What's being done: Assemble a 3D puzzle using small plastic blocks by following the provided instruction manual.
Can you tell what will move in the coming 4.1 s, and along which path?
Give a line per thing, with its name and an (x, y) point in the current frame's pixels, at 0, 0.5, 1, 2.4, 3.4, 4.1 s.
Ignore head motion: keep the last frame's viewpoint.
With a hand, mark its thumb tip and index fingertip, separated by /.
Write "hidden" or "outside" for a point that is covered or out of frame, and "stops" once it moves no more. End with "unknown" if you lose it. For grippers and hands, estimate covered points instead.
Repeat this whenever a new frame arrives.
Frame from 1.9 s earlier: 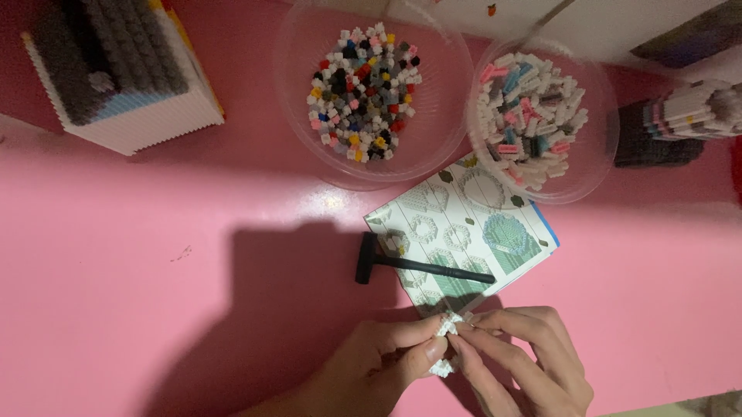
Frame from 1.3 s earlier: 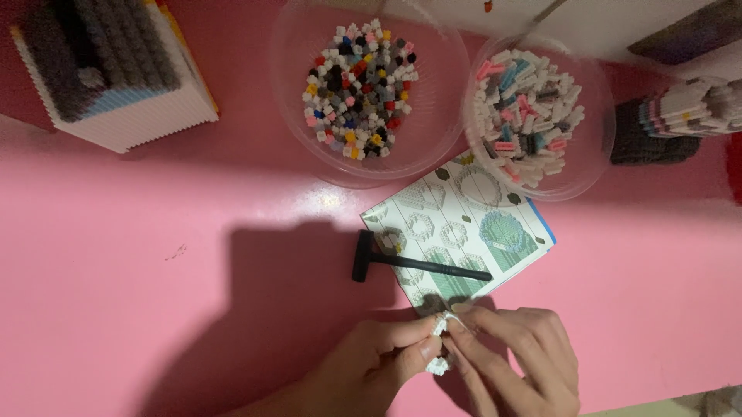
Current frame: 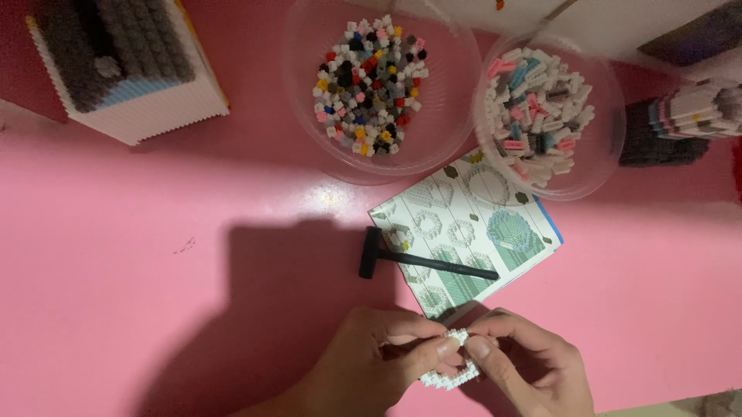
small black toy hammer: (419, 261) (419, 261) (419, 261) (426, 276) (548, 322) (514, 315)
white block ring: (450, 360) (446, 363) (453, 355) (469, 354) (458, 286) (452, 303)
left hand: (451, 348)/(465, 360) (449, 348)/(458, 371) (455, 355)/(473, 353) (477, 375)/(464, 335) (447, 318)/(447, 277) (459, 330)/(452, 294)
right hand: (473, 342)/(467, 348) (472, 353)/(464, 348) (470, 349)/(463, 347) (470, 298)/(487, 263) (548, 366)/(534, 384) (547, 369)/(524, 370)

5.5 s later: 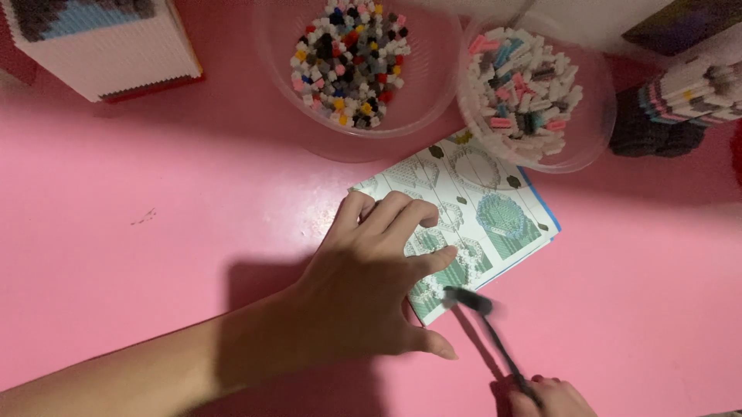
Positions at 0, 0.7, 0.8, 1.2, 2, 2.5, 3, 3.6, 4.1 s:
small black toy hammer: (492, 334) (494, 329) (472, 315) (487, 298) (535, 329) (512, 320) (557, 320) (415, 253) (417, 249)
white block ring: (442, 279) (448, 275) (448, 273) (446, 275) (450, 274) (448, 274) (451, 273) (463, 407) (470, 339)
left hand: (449, 372)/(444, 256) (451, 301)/(446, 258) (452, 299)/(443, 261) (445, 313)/(439, 225) (442, 305)/(453, 254) (448, 310)/(454, 256) (442, 313)/(444, 250) (471, 415)/(488, 387) (458, 327)/(453, 347)
right hand: (508, 400)/(508, 400) (508, 365)/(499, 374) (498, 349)/(496, 370) (526, 359)/(510, 369) (534, 376)/(528, 392) (524, 366)/(535, 391) (561, 383)/(540, 383) (462, 280)/(466, 255) (448, 386)/(483, 308)

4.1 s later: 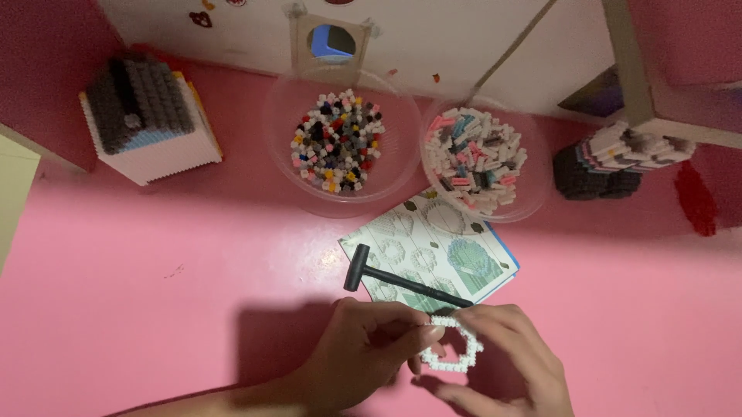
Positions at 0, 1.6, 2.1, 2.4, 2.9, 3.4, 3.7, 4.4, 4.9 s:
small black toy hammer: (401, 281) (401, 281) (401, 281) (401, 281) (401, 281) (401, 281) (401, 281) (401, 281) (413, 272)
white block ring: (450, 344) (654, 292) outside (516, 413) (606, 400) outside (529, 413) (531, 408) outside
hollow black and white striped block tower: (641, 160) (642, 250) (497, 362) (488, 372) (511, 366) (504, 381) (498, 375) (497, 369) (486, 378)
left hand: (437, 333)/(435, 352) (435, 351)/(436, 362) (454, 412)/(462, 351) (456, 406)/(455, 320) (480, 410)/(495, 328) outside/(485, 354) (458, 416)/(479, 353) outside/(480, 352) (456, 406)/(462, 303)
right hand: (433, 390)/(460, 316) (648, 330)/(679, 284) outside/(512, 410) (503, 400)/(498, 380) outside/(633, 368) outside/(538, 387) outside/(529, 375) outside/(526, 371) outside/(528, 385)

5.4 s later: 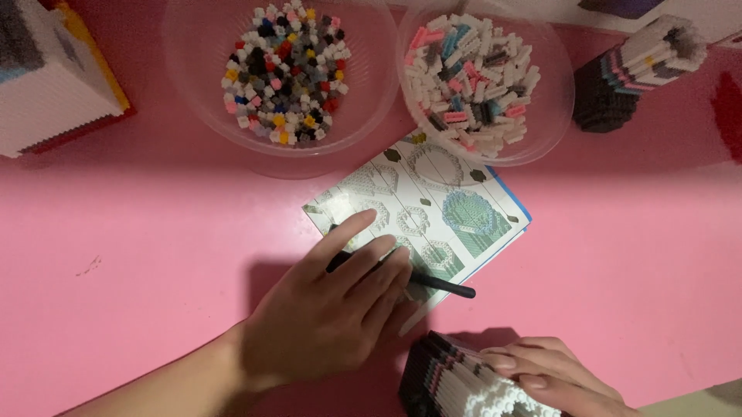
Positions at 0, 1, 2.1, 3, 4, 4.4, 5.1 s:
small black toy hammer: (392, 269) (376, 248) stops
hollow black and white striped block tower: (461, 380) (467, 390) (461, 404) (461, 399) (471, 396) (472, 396) (472, 403)
left hand: (418, 299)/(402, 261) outside/(447, 310) outside/(461, 352) outside/(494, 414) (466, 389)/(494, 388) (451, 407)/(491, 376) outside/(468, 353)
right hand: (548, 412)/(514, 377) outside/(510, 375) outside/(487, 360) outside/(492, 368) outside/(521, 384) outside/(523, 381) outside/(511, 372)

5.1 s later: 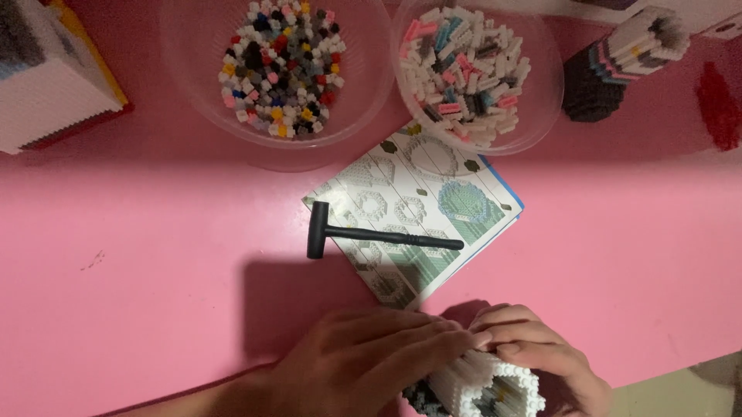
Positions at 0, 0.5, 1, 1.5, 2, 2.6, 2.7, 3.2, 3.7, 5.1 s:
small black toy hammer: (374, 235) (380, 235) (379, 235) (381, 236) (380, 235) (383, 237) (383, 235) (382, 257) (379, 236) (376, 224)
white block ring: (504, 393) (510, 383) (517, 379) (521, 380) (514, 388) (518, 388) (518, 386) (524, 384) (518, 388) (518, 370)
hollow black and white striped block tower: (466, 382) (465, 362) (459, 360) (461, 361) (464, 365) (467, 365) (468, 363) (468, 361) (467, 364) (466, 352)
left hand: outside/(461, 333) (433, 294)/(404, 229) (428, 288)/(402, 230) (425, 283)/(404, 231) (428, 285)/(403, 232) (428, 285)/(405, 233) (429, 283)/(405, 233) (426, 286)/(408, 259) (424, 280)/(403, 232) (483, 371)/(476, 320)
right hand: outside/(504, 353) (556, 399)/(507, 355) (540, 385)/(514, 358) (528, 382)/(514, 359) (548, 397)/(516, 358) (554, 401)/(516, 361) (550, 400)/(515, 359) (539, 393)/(513, 358) (554, 405)/(516, 357) (521, 361)/(515, 337)

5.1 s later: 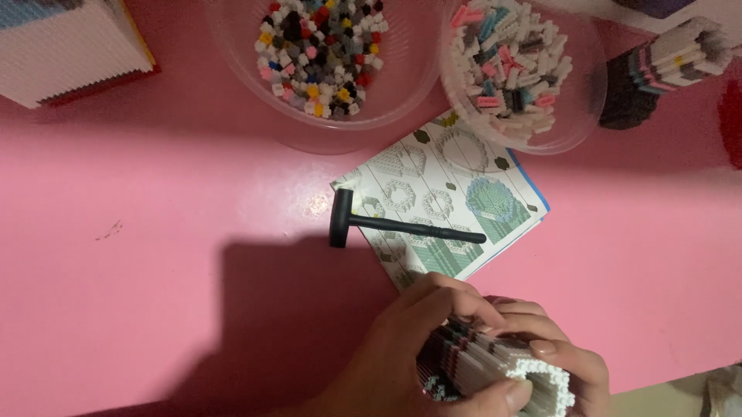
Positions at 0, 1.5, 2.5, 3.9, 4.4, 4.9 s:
white block ring: (540, 389) (527, 386) (532, 384) (532, 402) (534, 403) (537, 399)
hollow black and white striped block tower: (485, 365) (487, 365) (481, 364) (491, 366) (489, 368) (498, 380)
left hand: (509, 390)/(502, 335) (522, 408)/(517, 339) (499, 378)/(500, 337) (491, 400)/(535, 376) (513, 398)/(528, 367) (528, 354)/(528, 323)
right hand: (539, 378)/(532, 352) (553, 360)/(533, 318) (702, 392)/(602, 338) (559, 395)/(542, 347) (570, 394)/(552, 355) (565, 401)/(553, 354)

